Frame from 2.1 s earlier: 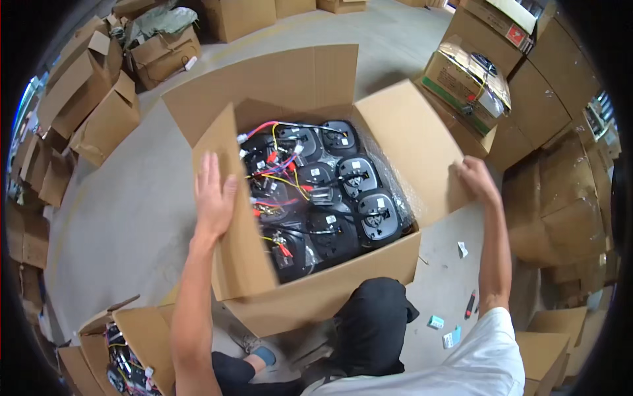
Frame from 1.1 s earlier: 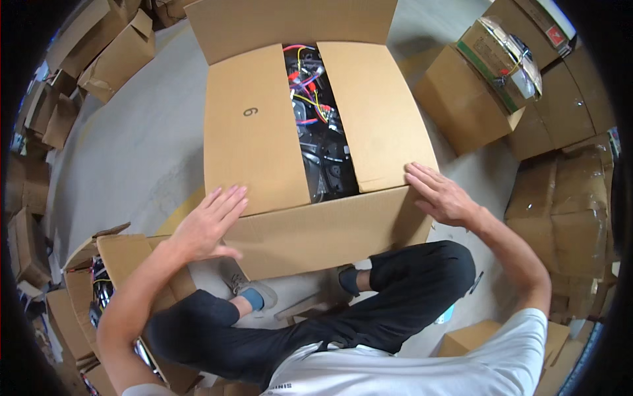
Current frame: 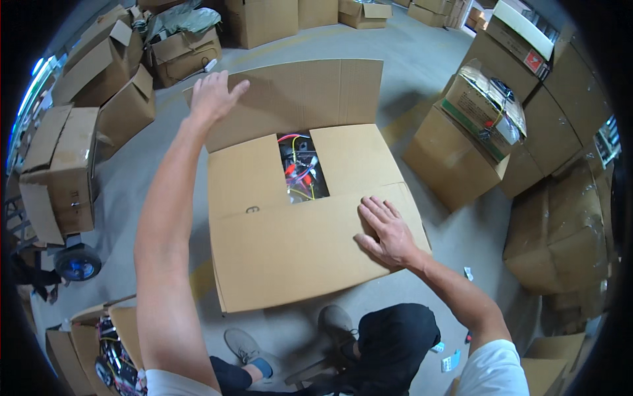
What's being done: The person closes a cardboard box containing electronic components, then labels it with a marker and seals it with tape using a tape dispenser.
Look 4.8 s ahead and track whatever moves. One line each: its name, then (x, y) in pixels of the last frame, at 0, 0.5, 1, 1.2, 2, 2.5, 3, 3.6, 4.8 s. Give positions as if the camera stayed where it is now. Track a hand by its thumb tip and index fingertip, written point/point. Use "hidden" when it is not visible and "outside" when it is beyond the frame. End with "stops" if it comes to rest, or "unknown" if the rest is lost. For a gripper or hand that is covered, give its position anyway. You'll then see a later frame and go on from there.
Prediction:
large cardboard box with white label: (309, 198) (333, 203) (332, 212) (334, 218) (349, 223) (338, 221) (356, 230) (373, 234) (325, 231)
black marker pen: hidden hidden hidden hidden (498, 320) (498, 320) (483, 326) (495, 274) (290, 247)
left hand: (245, 83)/(225, 75) (302, 168)/(296, 153) (285, 147)/(270, 153) (284, 161)/(268, 153) (290, 139)/(284, 130) (296, 221)/(289, 193) (328, 239)/(323, 210) (350, 239)/(338, 209) (244, 209)/(262, 209)
right hand: (360, 239)/(365, 207) (393, 174)/(413, 156) (389, 164)/(409, 156) (394, 168)/(411, 173) (419, 208)/(423, 222) (455, 267)/(453, 262) (483, 336)/(484, 338) (494, 285)/(490, 283) (312, 251)/(314, 247)

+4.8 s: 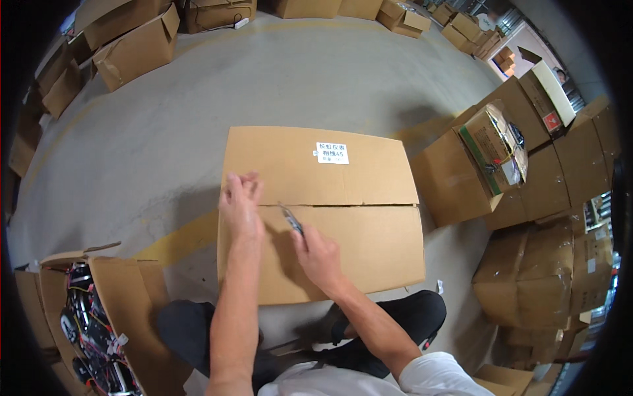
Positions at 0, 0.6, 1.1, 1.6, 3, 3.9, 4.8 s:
large cardboard box with white label: (321, 213) (320, 196) (314, 185) (315, 184) (282, 202) (290, 202) (300, 201)
black marker pen: (294, 223) (389, 133) (345, 119) (345, 121) (226, 133) (237, 133) (261, 129)
left hand: (241, 173)/(260, 178) (234, 168)/(225, 176) (237, 164)/(229, 167) (238, 163)/(230, 167) (233, 175)/(225, 180) (238, 175)/(229, 180) (240, 174)/(231, 179)
right hand: (304, 231)/(307, 227) (345, 177)/(395, 149) (339, 151)/(348, 141) (337, 153)/(346, 144) (245, 132)/(248, 134) (253, 137)/(253, 138) (270, 129)/(269, 134)

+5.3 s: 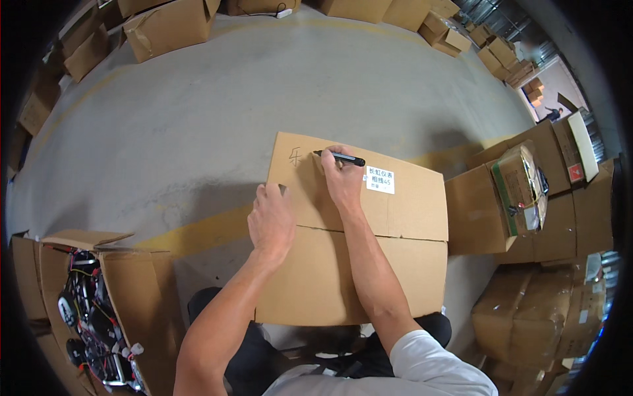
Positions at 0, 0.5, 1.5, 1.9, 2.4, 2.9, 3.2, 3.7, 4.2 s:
black marker pen: (340, 157) (341, 157) (342, 156) (346, 156) (344, 157) (339, 170) (335, 182) (327, 183) (338, 191)
black marker cap: (282, 189) (283, 189) (280, 189) (282, 189) (281, 188) (281, 188) (262, 186) stops
left hand: (287, 192)/(274, 194) (289, 193)/(276, 195) (287, 193)/(274, 194) (287, 192)/(274, 194) (287, 190)/(274, 193) (288, 190)/(276, 194) (273, 184)/(265, 193) stops
right hand: (328, 153)/(327, 154) (330, 152)/(330, 153) (332, 152)/(330, 155) (336, 152)/(334, 157) (332, 150)/(331, 154) (326, 163)/(325, 167) (320, 176)/(323, 176) (320, 180)/(323, 178) (325, 183)/(326, 185)

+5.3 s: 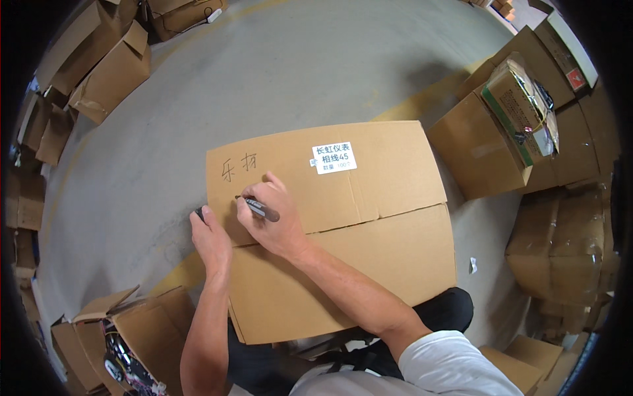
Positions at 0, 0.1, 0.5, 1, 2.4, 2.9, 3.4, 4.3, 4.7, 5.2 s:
large cardboard box with white label: (331, 228) (331, 228) (324, 231) (308, 237) (316, 232) (306, 233) (306, 232) (306, 235) (309, 233) (319, 231)
black marker pen: (257, 207) (256, 209) (277, 190) (263, 226) (252, 230) (258, 224) (263, 227) (277, 224) stops
right hand: (246, 202)/(250, 202) (243, 204)/(248, 204) (258, 186)/(261, 185) (244, 223)/(245, 224) (238, 226)/(240, 224) (243, 222)/(244, 220) (244, 225)/(245, 226) (262, 220)/(264, 219) (262, 221)/(265, 218) (267, 218)/(267, 218)

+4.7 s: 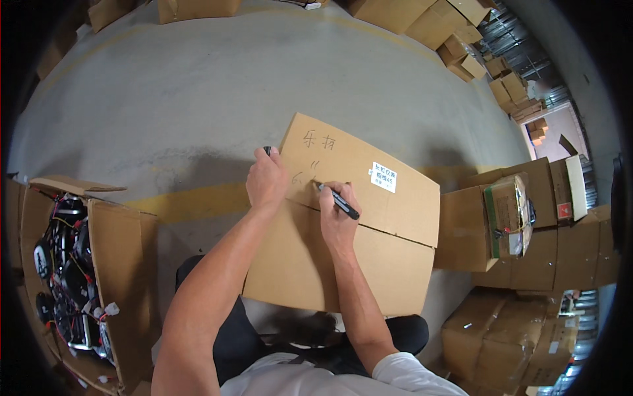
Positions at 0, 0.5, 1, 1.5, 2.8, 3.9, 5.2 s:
large cardboard box with white label: (346, 220) (350, 223) (352, 224) (348, 229) (339, 224) (349, 213) (364, 212)
black marker pen: (337, 200) (341, 200) (345, 203) (348, 202) (397, 193) (416, 198) (532, 230)
black marker cap: (267, 150) (263, 151) (264, 150) (253, 149) (248, 144) (260, 140) hidden
left hand: (273, 150)/(266, 159) (272, 150)/(265, 158) (272, 148)/(266, 159) (263, 147)/(257, 156) (257, 145)/(259, 153) (272, 136)/(267, 144) (308, 153)/(285, 150)
right hand: (328, 190)/(328, 189) (333, 190)/(332, 191) (336, 192)/(334, 194) (343, 193)/(341, 196) (393, 185)/(394, 186) (417, 193)/(415, 191) (531, 230)/(534, 228)

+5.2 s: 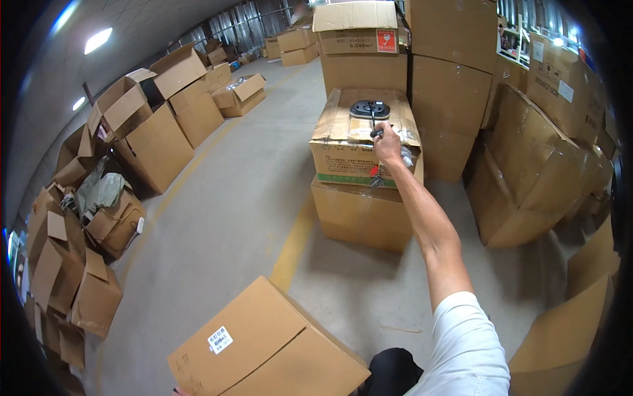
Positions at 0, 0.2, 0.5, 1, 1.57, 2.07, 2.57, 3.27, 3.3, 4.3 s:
large cardboard box with white label: (265, 351) (266, 352) (266, 357) (260, 369) (253, 382) (256, 383) (261, 382) (260, 374) (261, 373) (260, 367)
black marker pen: (379, 134) (386, 137) (396, 131) (349, 146) outside outside outside outside outside (248, 388)
black instrument gauge with cable: (370, 110) (375, 112) (376, 114) (337, 200) (250, 395) (254, 391) (258, 386) outside stops
right hand: (379, 135)/(378, 128) (387, 137)/(385, 130) (396, 133)/(394, 126) (331, 160)/(333, 152) outside outside outside outside outside outside/(246, 395)

